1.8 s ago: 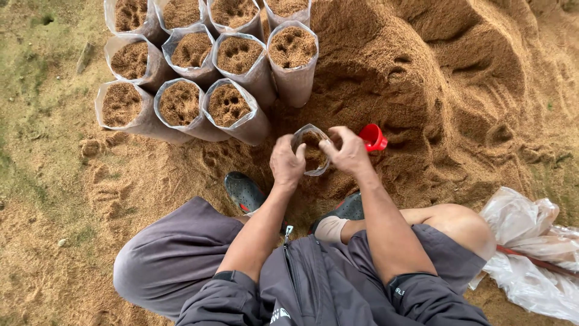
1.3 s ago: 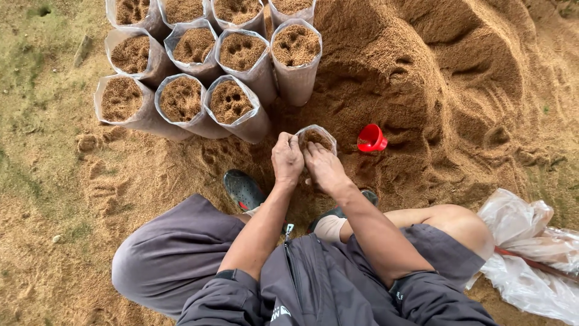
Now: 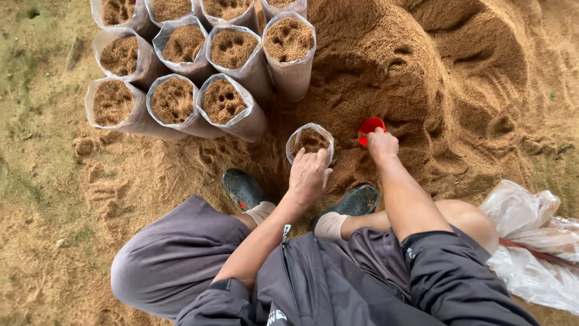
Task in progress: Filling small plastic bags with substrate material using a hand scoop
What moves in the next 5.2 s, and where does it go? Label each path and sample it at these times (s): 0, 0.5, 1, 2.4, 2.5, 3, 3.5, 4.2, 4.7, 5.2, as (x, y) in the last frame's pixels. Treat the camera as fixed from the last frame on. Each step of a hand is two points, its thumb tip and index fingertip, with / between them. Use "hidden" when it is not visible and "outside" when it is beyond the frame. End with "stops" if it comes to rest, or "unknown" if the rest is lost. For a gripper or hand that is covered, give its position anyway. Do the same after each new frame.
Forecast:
red plastic scoop: (371, 130) (345, 135) (367, 113) (305, 164) (305, 158) (335, 125) (383, 127) (377, 130) stops
left hand: (331, 169)/(323, 157) (329, 167)/(323, 156) (317, 160)/(309, 151) (268, 153)/(289, 137) (269, 154)/(290, 138) (323, 172)/(306, 150) (334, 166)/(331, 151) (292, 137)/(297, 129) (292, 139)/(294, 129) (294, 144)/(290, 132)
right hand: (374, 139)/(372, 139) (346, 129)/(349, 133) (365, 113)/(369, 113) (312, 169)/(314, 169) (313, 159)/(313, 159) (359, 124)/(354, 127) (381, 131)/(386, 131) (309, 170)/(303, 142) (313, 179)/(302, 152) (323, 172)/(319, 160)

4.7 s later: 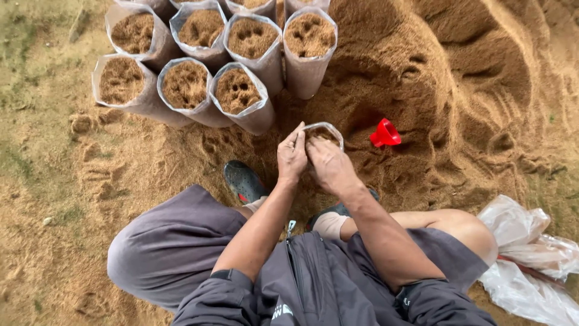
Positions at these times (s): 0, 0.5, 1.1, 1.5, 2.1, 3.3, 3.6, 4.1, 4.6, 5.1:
red plastic scoop: (385, 134) (385, 134) (385, 134) (383, 131) (377, 120) (385, 111) (382, 112) (313, 156) (314, 146) (398, 107)
left hand: (300, 134)/(303, 125) (303, 139)/(299, 127) (329, 154)/(325, 157) (334, 153)/(329, 153) (331, 144)/(329, 145) (309, 156)/(306, 147) (300, 153)/(304, 141) (270, 151)/(292, 134) (274, 155)/(292, 136) (352, 175)/(329, 149)
right hand: (315, 176)/(307, 149) (327, 170)/(325, 158) (341, 160)/(342, 163) (373, 140)/(378, 134) (371, 131)/(375, 128) (378, 126)/(376, 124) (377, 131)/(376, 126) (314, 174)/(312, 169) (332, 150)/(327, 149) (406, 118)/(403, 117)

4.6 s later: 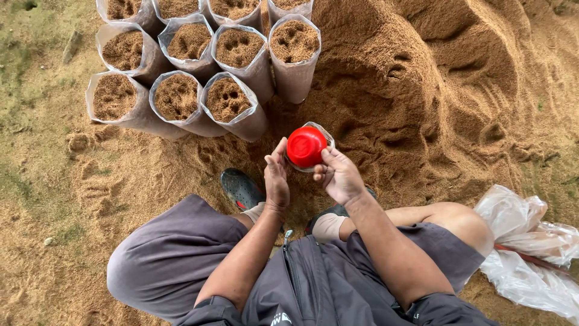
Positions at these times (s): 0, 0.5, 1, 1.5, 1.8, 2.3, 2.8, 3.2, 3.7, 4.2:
red plastic scoop: (307, 147) (388, 104) (388, 125) (394, 130) (394, 130) (394, 130) (394, 130) (388, 135) (361, 121) (385, 120)
small clear plastic bag of substrate: (311, 148) (311, 148) (311, 148) (320, 139) (319, 143) (318, 142) (316, 142) (313, 149) (315, 145) (316, 145)
left hand: (268, 158)/(285, 139) (347, 173)/(323, 149) (305, 144)/(294, 132) (298, 138)/(306, 133) (298, 136)/(302, 131) (294, 139)/(294, 128) (331, 151)/(328, 150) (325, 149)/(323, 151) (320, 152)/(324, 155) (318, 152)/(324, 155)
right hand: (326, 150)/(321, 149) (397, 114)/(394, 113) (375, 127)/(386, 120) (312, 169)/(308, 143) (312, 172)/(307, 143) (302, 182)/(301, 155) (363, 138)/(367, 130) (372, 148)/(382, 141) (369, 122)/(373, 120) (384, 125)/(387, 125)

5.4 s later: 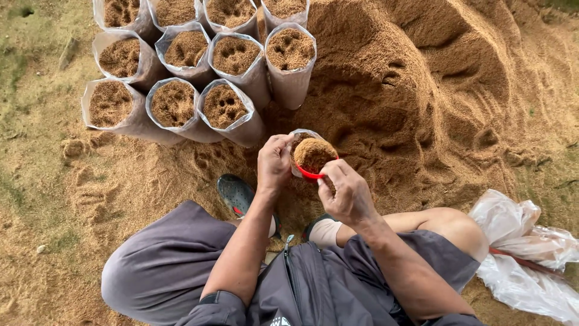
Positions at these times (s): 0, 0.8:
red plastic scoop: (315, 159) (321, 136)
right hand: (321, 180)/(321, 177) (342, 141)/(336, 140)

